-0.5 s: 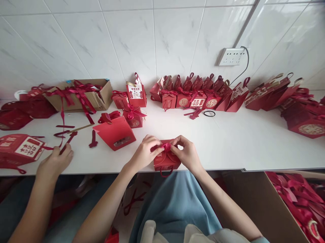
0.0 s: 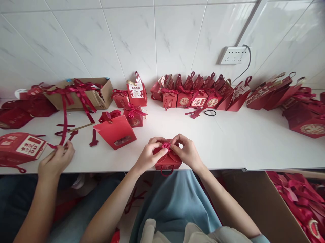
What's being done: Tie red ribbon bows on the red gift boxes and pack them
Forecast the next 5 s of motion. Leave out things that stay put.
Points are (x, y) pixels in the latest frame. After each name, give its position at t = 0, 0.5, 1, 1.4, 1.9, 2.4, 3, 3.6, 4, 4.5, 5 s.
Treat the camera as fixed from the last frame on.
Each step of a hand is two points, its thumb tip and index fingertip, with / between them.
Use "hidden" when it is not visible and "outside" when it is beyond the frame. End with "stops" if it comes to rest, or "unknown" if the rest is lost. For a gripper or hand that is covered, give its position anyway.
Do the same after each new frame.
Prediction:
left hand: (167, 148)/(170, 150) (164, 142)/(168, 151) (162, 142)/(162, 155) (152, 146)/(153, 152) (154, 152)/(156, 157) (155, 152)/(153, 161) (152, 151)/(152, 160) (158, 155)/(159, 156) (159, 155)/(166, 152) (159, 155)/(166, 156) (159, 155)/(170, 150)
right hand: (170, 144)/(172, 146) (172, 149)/(173, 150) (173, 149)/(172, 153) (185, 149)/(181, 150) (177, 154)/(185, 167) (174, 157)/(181, 165) (185, 150)/(188, 157) (159, 147)/(160, 151) (161, 138)/(160, 142) (182, 149)/(187, 157) (174, 134)/(179, 137)

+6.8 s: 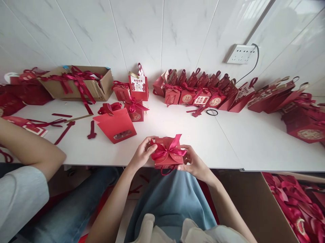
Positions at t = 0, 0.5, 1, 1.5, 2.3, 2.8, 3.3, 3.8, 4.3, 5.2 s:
red gift box with ribbon bow and red cord handles: (168, 152) (178, 148) (178, 148) (183, 156) (179, 154) (182, 158) (204, 157) (242, 161) (298, 167) outside
left hand: (157, 145)/(155, 144) (145, 143)/(143, 151) (160, 150)/(157, 159) (176, 150)/(182, 146) (160, 151)/(157, 138) (161, 165)/(162, 142) (170, 141)/(169, 145) (212, 177)/(224, 185) (199, 137)/(194, 142) (221, 135)/(215, 134)
right hand: (178, 167)/(179, 148) (196, 145)/(197, 142) (197, 146)/(199, 140) (191, 144)/(196, 152) (200, 158)/(199, 150) (180, 169)/(185, 134) (190, 160)/(209, 132) (202, 160)/(233, 137) (242, 170)/(302, 156) outside

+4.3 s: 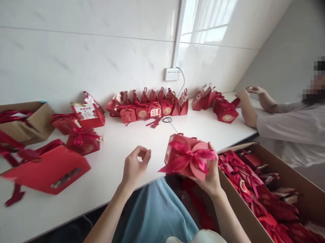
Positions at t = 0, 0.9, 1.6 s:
red gift box with ribbon bow and red cord handles: (187, 157) (288, 171) (320, 181)
left hand: (149, 151)/(147, 157) (175, 139)/(172, 140) (175, 142)/(172, 143)
right hand: (185, 167)/(209, 142) (267, 179)/(295, 178) outside/(296, 177)

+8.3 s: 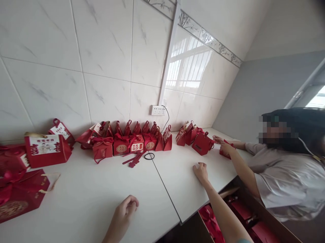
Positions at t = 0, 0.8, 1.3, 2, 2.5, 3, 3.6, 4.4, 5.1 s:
red gift box with ribbon and gold rope handles: (23, 192) (23, 192) (20, 195) (92, 189) (118, 224) (115, 227) (115, 227) (116, 224) (105, 241)
left hand: (137, 202)/(136, 210) (37, 223)/(34, 207) (37, 183)/(28, 176) (94, 189)/(100, 176) (115, 230)/(131, 202) (94, 225)/(93, 206) (94, 214)/(97, 204) (100, 226)/(101, 210) outside
right hand: (195, 164)/(197, 164) (168, 217)/(167, 211) unknown

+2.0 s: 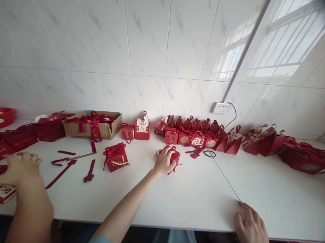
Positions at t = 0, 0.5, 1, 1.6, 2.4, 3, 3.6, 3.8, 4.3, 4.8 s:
red gift box with ribbon and gold rope handles: (171, 159) (199, 190) (198, 190) (198, 190) (196, 189) (195, 195) (175, 197) (172, 197) (177, 209) (174, 204)
left hand: (173, 160)/(175, 153) (196, 193)/(207, 179) (177, 182)/(174, 170) (175, 176)/(175, 171) (182, 185)/(178, 176) (199, 212)/(194, 198) (122, 189)/(121, 194) (119, 187)/(117, 193) (144, 176)/(139, 171) (170, 190)/(169, 192)
right hand: (238, 212)/(236, 202) (240, 211)/(236, 200) (238, 209)/(236, 199) (233, 205)/(234, 198) (212, 173)/(206, 172) (199, 177)/(201, 182) (231, 169)/(234, 174) (232, 176)/(234, 181) (223, 220)/(223, 225) (174, 189)/(174, 192)

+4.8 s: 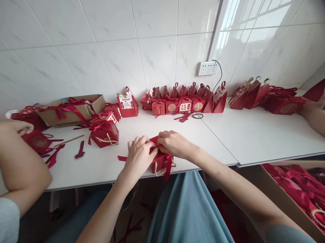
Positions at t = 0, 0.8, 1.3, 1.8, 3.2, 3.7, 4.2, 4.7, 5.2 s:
red gift box with ribbon and gold rope handles: (159, 157) (160, 157) (160, 157) (159, 156) (149, 157) (145, 157) (147, 162) (146, 163) (148, 161)
left hand: (155, 147)/(155, 149) (152, 148)/(154, 151) (150, 147)/(150, 148) (154, 146)/(153, 149) (119, 140)/(118, 129) (134, 108)/(136, 113) (137, 99)/(140, 106) (148, 109)/(151, 114) (134, 102)/(142, 105)
right hand: (159, 146)/(160, 148) (165, 148)/(164, 148) (161, 148)/(161, 148) (159, 149)/(163, 148) (204, 107)/(199, 112) (155, 101)/(155, 109) (153, 99)/(154, 100) (138, 105)/(149, 107) (146, 125)/(145, 128)

